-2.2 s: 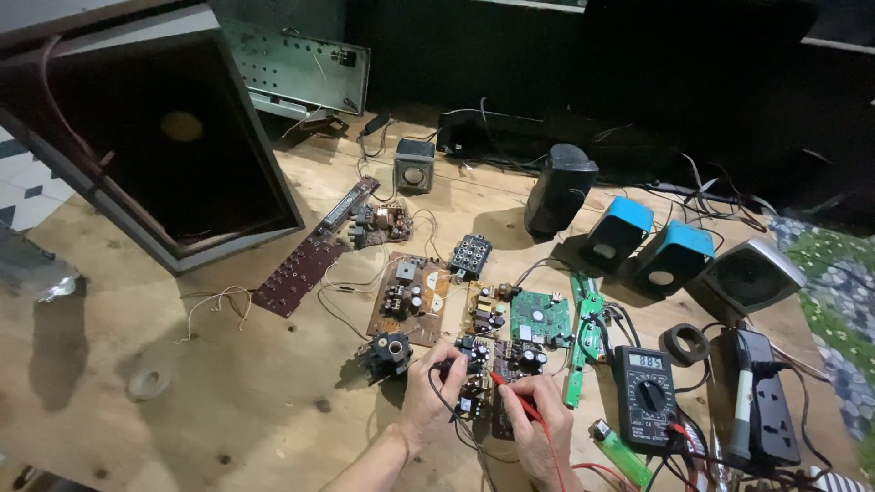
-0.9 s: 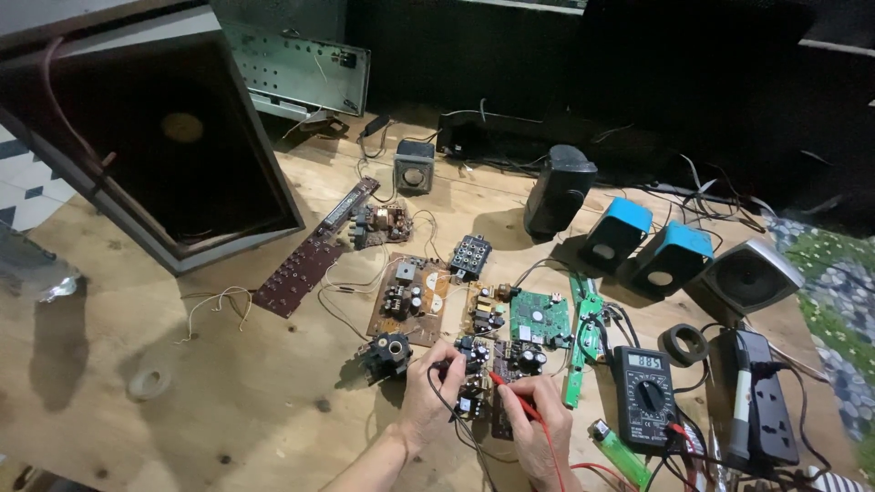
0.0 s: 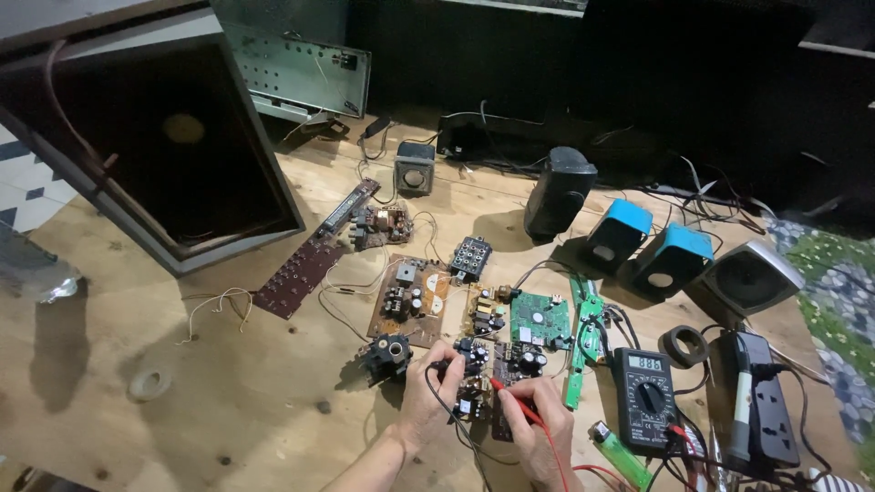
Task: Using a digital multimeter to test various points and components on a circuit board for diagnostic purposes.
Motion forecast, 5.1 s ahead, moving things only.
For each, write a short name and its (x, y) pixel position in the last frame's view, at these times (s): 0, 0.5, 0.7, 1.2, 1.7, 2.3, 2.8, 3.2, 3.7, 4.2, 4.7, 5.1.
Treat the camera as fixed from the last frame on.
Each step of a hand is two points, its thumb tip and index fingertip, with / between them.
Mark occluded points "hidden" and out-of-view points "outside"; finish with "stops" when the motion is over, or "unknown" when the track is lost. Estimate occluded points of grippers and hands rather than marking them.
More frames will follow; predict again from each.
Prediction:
black multimeter probe: (439, 364) (439, 364) (439, 365) (440, 365) (440, 365) (440, 365) (440, 363) (441, 363) (441, 366) (435, 387) (436, 383) (440, 380)
left hand: (462, 356)/(461, 372) (463, 355)/(460, 373) (465, 356)/(462, 374) (464, 356)/(461, 373) (464, 356)/(462, 373) (464, 355)/(461, 373) (463, 354)/(461, 371) (464, 354)/(460, 372) (460, 356)/(460, 367) (455, 374)/(455, 388) stops

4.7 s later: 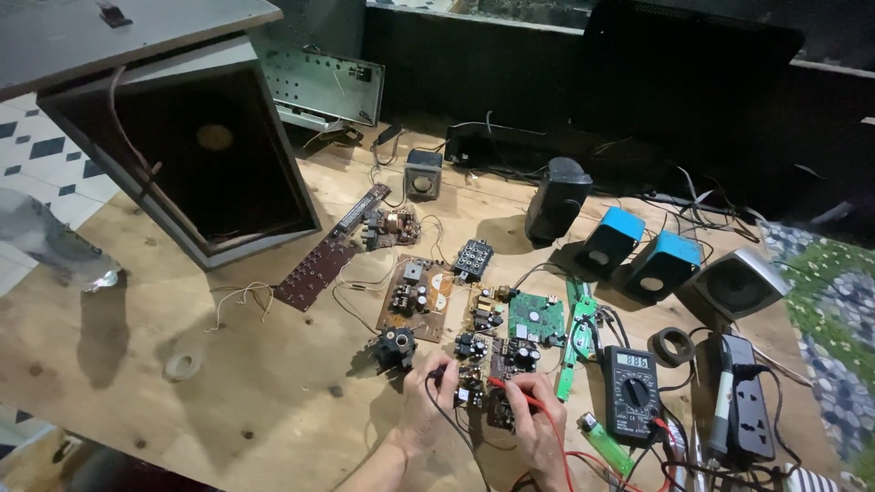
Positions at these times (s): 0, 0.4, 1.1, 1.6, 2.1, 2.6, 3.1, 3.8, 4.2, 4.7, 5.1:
red multimeter probe: (517, 394) (517, 393) (516, 396) (515, 396) (517, 390) (534, 388) (532, 384) (532, 376) (530, 379) (531, 382) (534, 385)
black multimeter probe: (437, 373) (442, 371) (434, 370) (434, 370) (445, 371) (464, 376) (471, 374) (472, 365) stops
left hand: (455, 363)/(455, 376) (458, 364)/(458, 378) (451, 360)/(448, 378) (452, 359)/(450, 377) (463, 361)/(463, 373) (486, 371)/(483, 372) (491, 370)/(488, 368) (492, 362)/(491, 358) (490, 363)/(491, 360) (488, 362)/(488, 361) (485, 360)/(484, 362)
right hand: (511, 385)/(509, 389) (512, 385)/(507, 390) (514, 384)/(508, 396) (516, 385)/(509, 395) (511, 384)/(507, 382) (534, 379)/(529, 385) (526, 377)/(522, 379) (528, 374)/(524, 372) (522, 376)/(521, 371) (529, 376)/(526, 377) (533, 375)/(528, 384)

